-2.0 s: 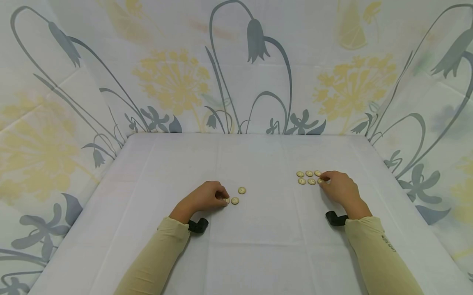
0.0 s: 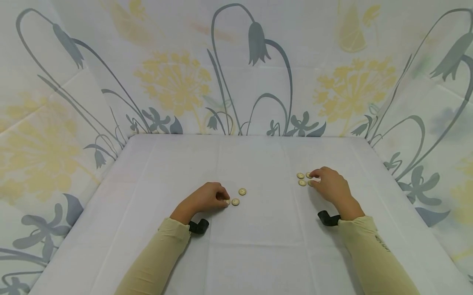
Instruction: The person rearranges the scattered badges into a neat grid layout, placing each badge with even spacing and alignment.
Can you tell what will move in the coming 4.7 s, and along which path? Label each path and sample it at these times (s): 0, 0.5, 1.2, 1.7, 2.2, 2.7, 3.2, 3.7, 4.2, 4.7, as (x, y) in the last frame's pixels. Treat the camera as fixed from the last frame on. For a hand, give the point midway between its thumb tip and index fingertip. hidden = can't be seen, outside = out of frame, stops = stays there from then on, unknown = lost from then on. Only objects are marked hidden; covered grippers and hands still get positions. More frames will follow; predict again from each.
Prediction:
right hand: (311, 179) (300, 180) (285, 183) (274, 183) (267, 184) (260, 185) (253, 188) (248, 191) (246, 194) (242, 193)

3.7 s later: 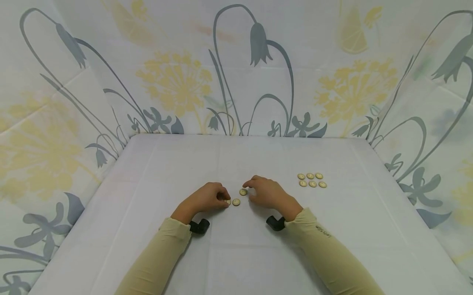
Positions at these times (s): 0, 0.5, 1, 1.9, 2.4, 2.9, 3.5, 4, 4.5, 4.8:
round gold-rimmed badge: (243, 192) (243, 192) (243, 191) (246, 193) (250, 193) (256, 192) (267, 191) (274, 191) (283, 190) (287, 190)
right hand: (249, 192) (247, 195) (243, 193) (246, 194) (250, 193) (255, 193) (266, 192) (274, 191) (283, 190) (287, 190)

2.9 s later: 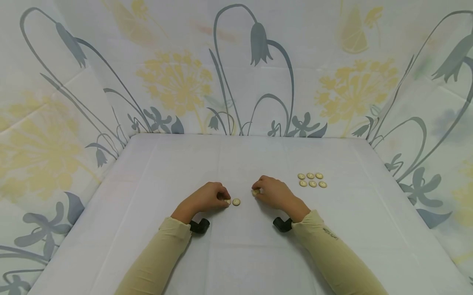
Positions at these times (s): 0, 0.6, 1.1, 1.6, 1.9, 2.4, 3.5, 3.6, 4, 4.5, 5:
round gold-rimmed badge: (256, 192) (267, 191) (274, 191) (283, 190) (288, 190) (295, 189) (306, 189) (307, 189) (311, 188) (317, 188) (322, 189)
right hand: (256, 192) (266, 192) (274, 191) (283, 190) (287, 190) (294, 189) (306, 188) (306, 188) (311, 187) (316, 187) (321, 188)

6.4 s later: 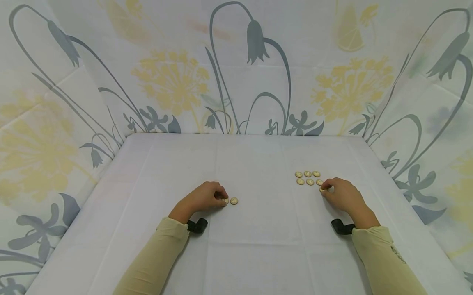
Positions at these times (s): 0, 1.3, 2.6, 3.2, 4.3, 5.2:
right hand: (322, 191) (300, 188) (270, 191) (256, 194) (237, 200) (236, 201)

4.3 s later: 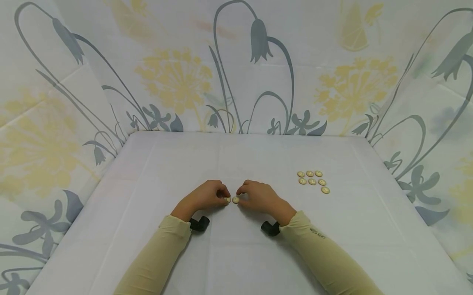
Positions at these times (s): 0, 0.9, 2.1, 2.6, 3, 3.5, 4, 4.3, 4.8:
round gold-rimmed badge: (236, 200) (237, 200) (256, 192) (266, 192) (274, 191) (283, 190) (291, 190) (295, 190) (304, 189)
right hand: (239, 199) (238, 200) (256, 193) (266, 191) (273, 192) (282, 191) (291, 190) (295, 189) (303, 187)

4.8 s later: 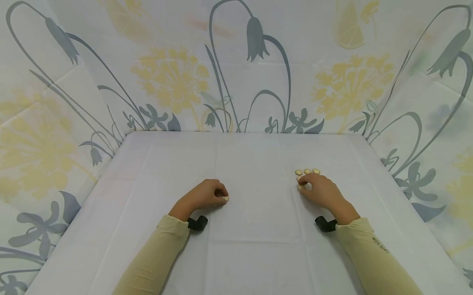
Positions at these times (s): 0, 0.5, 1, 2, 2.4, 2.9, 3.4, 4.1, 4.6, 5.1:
round gold-rimmed badge: (302, 187) (307, 187) (310, 187) stops
round gold-rimmed badge: (225, 198) (226, 198) (226, 199) (225, 198) (227, 197) (236, 194) (248, 191) (265, 189) (274, 188) (284, 185)
left hand: (229, 200) (229, 200) (229, 200) (230, 200) (232, 198) (240, 196) (252, 193) (269, 191) (278, 189) (288, 186)
right hand: (301, 186) (307, 185) (310, 186) (311, 188) stops

